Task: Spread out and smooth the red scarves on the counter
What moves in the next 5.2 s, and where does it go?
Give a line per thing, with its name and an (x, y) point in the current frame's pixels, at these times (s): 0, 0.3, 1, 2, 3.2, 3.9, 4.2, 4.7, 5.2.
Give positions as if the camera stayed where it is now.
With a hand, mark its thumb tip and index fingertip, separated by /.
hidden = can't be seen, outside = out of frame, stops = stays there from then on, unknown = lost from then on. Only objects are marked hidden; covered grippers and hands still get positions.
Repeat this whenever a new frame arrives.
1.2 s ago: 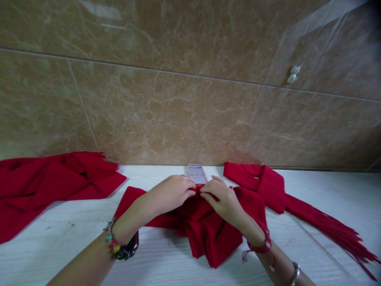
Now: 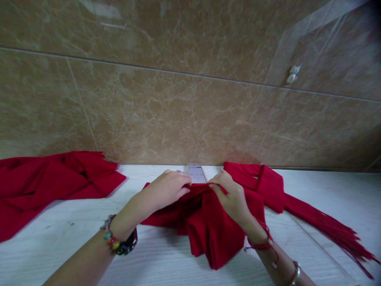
red fringed scarf: (208, 219) (207, 214) (213, 219) (212, 210) (164, 206) (170, 214) (174, 213) (178, 211) (178, 203)
left hand: (190, 190)/(189, 193) (184, 178)/(185, 182) (194, 188)/(194, 185) (179, 173)/(183, 178) (144, 160)/(147, 161) (173, 167)/(175, 168) (150, 166)/(156, 169) (171, 170)/(173, 169) (151, 155)/(157, 155)
right hand: (208, 186)/(204, 188) (211, 182)/(209, 178) (218, 179)/(215, 179) (225, 173)/(222, 175) (194, 139)/(194, 144) (180, 168)/(176, 169) (193, 155)/(191, 159) (195, 153)/(194, 157) (210, 143)/(209, 146)

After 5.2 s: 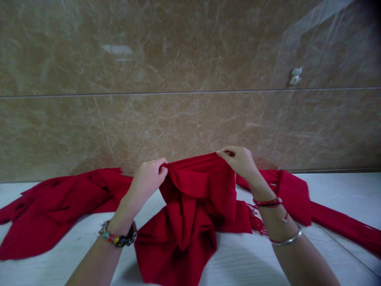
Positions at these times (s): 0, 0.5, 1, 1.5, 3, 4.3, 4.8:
red fringed scarf: (190, 214) (170, 224) (171, 224) (175, 216) (183, 221) (187, 224) (181, 230)
left hand: (163, 168)/(168, 168) (153, 175)/(158, 178) (167, 174)/(169, 178) (159, 170)/(163, 170) (179, 171)/(182, 172) (170, 172)/(174, 169) (179, 174)/(183, 177)
right hand: (217, 153)/(216, 156) (217, 173)/(215, 175) (191, 176)/(189, 179) (210, 164)/(211, 169) (212, 161)/(207, 163) (220, 154)/(218, 157) (195, 188)/(188, 178)

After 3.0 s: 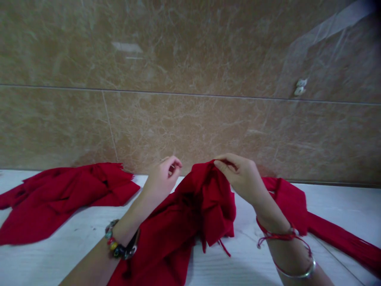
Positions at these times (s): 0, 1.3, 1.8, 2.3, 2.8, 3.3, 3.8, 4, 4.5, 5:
red fringed scarf: (182, 218) (185, 223) (179, 228) (184, 218) (186, 218) (187, 222) (189, 216) (189, 217) (184, 225) (188, 224)
left hand: (180, 170)/(183, 171) (171, 171)/(176, 168) (180, 173)/(184, 177) (168, 169)/(172, 167) (175, 170)/(177, 171) (196, 181)/(191, 175) (181, 170)/(176, 162) (173, 168)/(171, 159) (195, 181)/(201, 164) (200, 184)/(204, 166)
right hand: (214, 162)/(209, 165) (222, 157)/(220, 160) (195, 188)/(189, 178) (212, 171)/(209, 169) (215, 163)/(210, 163) (206, 171)/(202, 169) (227, 159)/(226, 155) (234, 166)/(228, 163) (204, 186)/(195, 173) (203, 189)/(199, 184)

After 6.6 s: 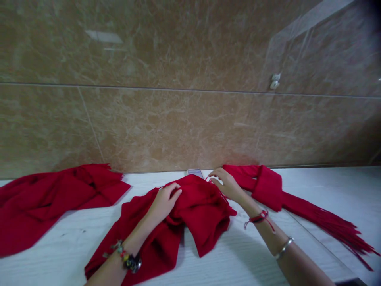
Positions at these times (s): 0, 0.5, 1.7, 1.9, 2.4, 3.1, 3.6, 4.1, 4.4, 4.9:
red fringed scarf: (176, 216) (177, 218) (177, 199) (184, 199) (179, 208) (182, 202) (179, 205) (179, 212) (182, 210) (180, 213)
left hand: (181, 189)/(182, 193) (185, 204)/(190, 202) (180, 154)/(180, 157) (179, 149)/(180, 156) (175, 165)/(178, 168) (183, 167)/(182, 171) (183, 175)/(180, 179) (182, 165)/(181, 172) (175, 169)/(178, 173) (166, 160)/(173, 162)
right hand: (211, 178)/(208, 176) (204, 195)/(200, 198) (223, 144)/(219, 148) (211, 150)/(207, 145) (194, 156)/(189, 158) (207, 147)/(202, 147) (196, 157)/(193, 160) (189, 169)/(184, 161) (207, 146)/(205, 151) (200, 164)/(196, 153)

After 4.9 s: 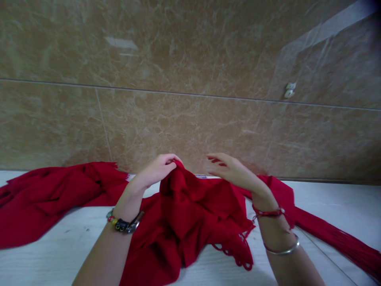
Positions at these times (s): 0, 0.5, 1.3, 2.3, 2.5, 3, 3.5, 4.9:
red fringed scarf: (188, 221) (193, 216) (190, 224) (194, 216) (195, 213) (194, 218) (198, 217) (205, 211)
left hand: (176, 164)/(182, 166) (183, 170)/(186, 174) (189, 163)/(188, 170) (193, 165)/(191, 172) (191, 169)/(190, 175) (186, 171)/(186, 171) (179, 169)/(188, 172) (171, 165)/(172, 171)
right hand: (210, 170)/(206, 159) (216, 154)/(214, 159) (196, 174)/(192, 170) (226, 148)/(223, 151) (233, 148)/(231, 149) (206, 165)/(201, 167) (207, 173)/(201, 159) (215, 163)/(209, 162)

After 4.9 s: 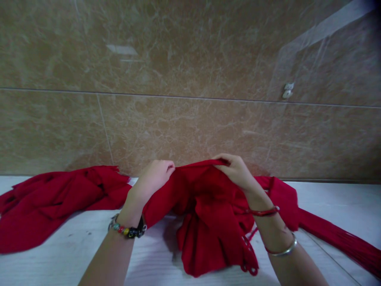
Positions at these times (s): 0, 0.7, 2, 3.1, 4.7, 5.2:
red fringed scarf: (205, 213) (208, 209) (200, 222) (198, 219) (197, 218) (188, 212)
left hand: (171, 168)/(172, 174) (189, 165)/(191, 170) (196, 174)/(193, 181) (180, 176)/(173, 177) (174, 168)/(172, 170) unknown
right hand: (214, 165)/(209, 164) (227, 152)/(223, 152) (197, 181)/(191, 170) (211, 165)/(209, 159) (216, 163)/(214, 166) (204, 175)/(202, 175)

